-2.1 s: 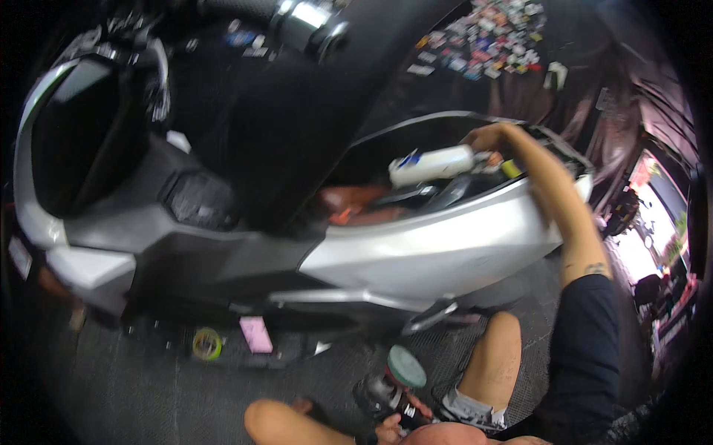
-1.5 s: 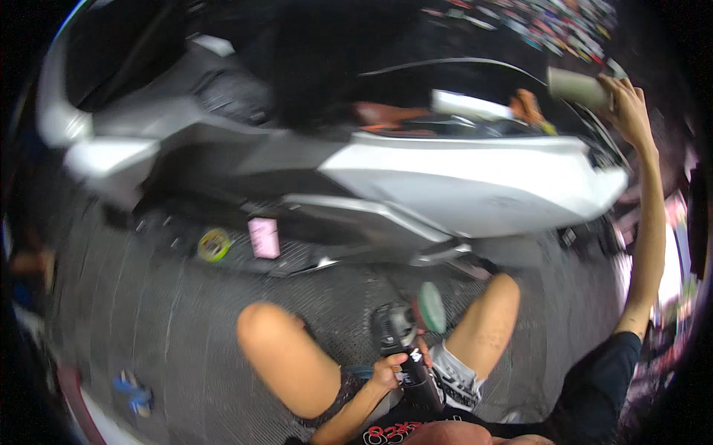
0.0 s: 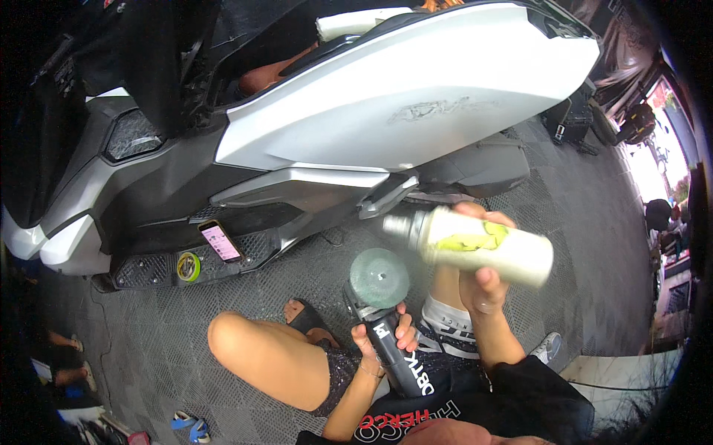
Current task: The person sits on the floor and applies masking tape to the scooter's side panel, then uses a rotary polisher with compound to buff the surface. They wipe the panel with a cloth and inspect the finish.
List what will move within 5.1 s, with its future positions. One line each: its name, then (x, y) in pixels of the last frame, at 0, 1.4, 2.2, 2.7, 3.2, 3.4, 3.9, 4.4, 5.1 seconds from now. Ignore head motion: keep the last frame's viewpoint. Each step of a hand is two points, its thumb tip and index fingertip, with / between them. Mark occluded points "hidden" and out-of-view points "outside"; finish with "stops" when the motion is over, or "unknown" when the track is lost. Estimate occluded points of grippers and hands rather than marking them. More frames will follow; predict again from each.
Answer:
black rotary polisher with green and red pad: (381, 323) (383, 318) (361, 316) (488, 223) (410, 213) (380, 218) (531, 244) (503, 190) (390, 203)
compound squeeze bottle with yellow-green label: (479, 245) (531, 203) (396, 284) stops
left hand: (354, 327)/(399, 310) (359, 325)/(402, 312) (377, 349)/(383, 309) (507, 289)/(497, 222) (465, 249)/(451, 196) (442, 258)/(429, 205) (496, 310)/(516, 231) (515, 257)/(510, 209) (430, 267)/(429, 213)
right hand: (471, 275)/(487, 207) (534, 219)/(554, 179) (400, 279)/(397, 266) (440, 276)/(450, 231) (436, 254)/(453, 212) (424, 267)/(439, 222) (452, 316)/(461, 279) (451, 273)/(472, 231) (400, 280)/(418, 216)

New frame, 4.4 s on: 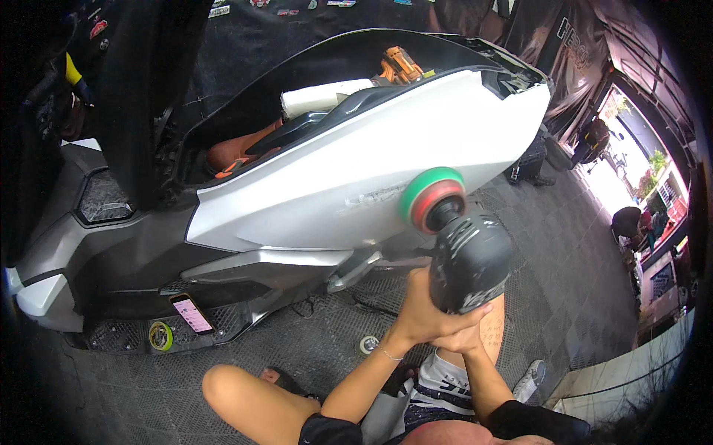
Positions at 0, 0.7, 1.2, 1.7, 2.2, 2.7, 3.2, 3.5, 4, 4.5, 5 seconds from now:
black rotary polisher with green and red pad: (465, 250) (357, 278) (360, 282) (381, 283) (405, 278) (471, 257) (387, 276) (340, 293) (374, 280) (369, 281) (390, 277)
left hand: (484, 311)/(474, 269) (403, 334)/(396, 283) (418, 332)/(408, 279) (440, 331)/(426, 277) (452, 331)/(443, 274) (484, 313)/(472, 267) (418, 334)/(410, 288) (402, 338)/(406, 281) (434, 337)/(435, 271) (432, 334)/(431, 271) (460, 326)/(446, 271)
right hand: (423, 332)/(438, 290) (376, 348)/(385, 287) (392, 343)/(400, 295) (404, 341)/(414, 294) (418, 342)/(421, 292) (417, 340)/(427, 301) (375, 346)/(380, 304) (405, 347)/(404, 294) (439, 344)/(431, 301) (435, 341)/(428, 301) (443, 338)/(432, 295)

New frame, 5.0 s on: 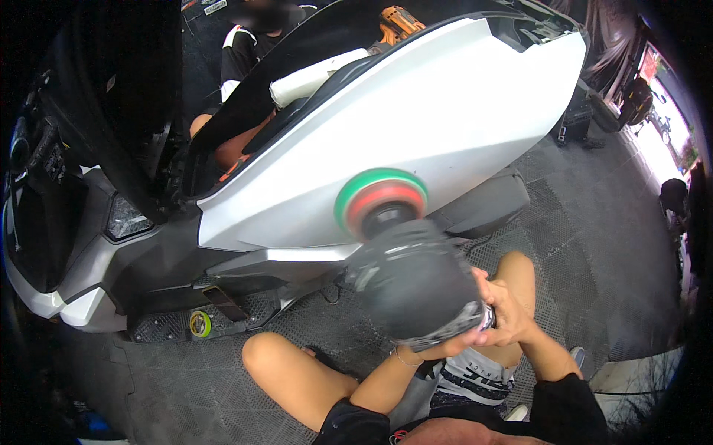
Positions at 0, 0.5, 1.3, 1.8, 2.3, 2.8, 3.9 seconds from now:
black rotary polisher with green and red pad: (410, 271) (468, 265) (434, 254) (464, 281) (422, 319) (465, 310) (523, 351)
left hand: (477, 336)/(470, 269) (479, 337)/(473, 285) (423, 341)/(437, 272) (490, 366)/(482, 309) (459, 409)/(485, 349) (474, 389)/(492, 329) (483, 411)/(522, 337)
right hand: (464, 341)/(460, 290) (443, 344)/(446, 301) (464, 333)/(434, 288) (532, 302)/(496, 277) (390, 187)/(400, 97) (389, 180)/(403, 108) (411, 190)/(414, 108)

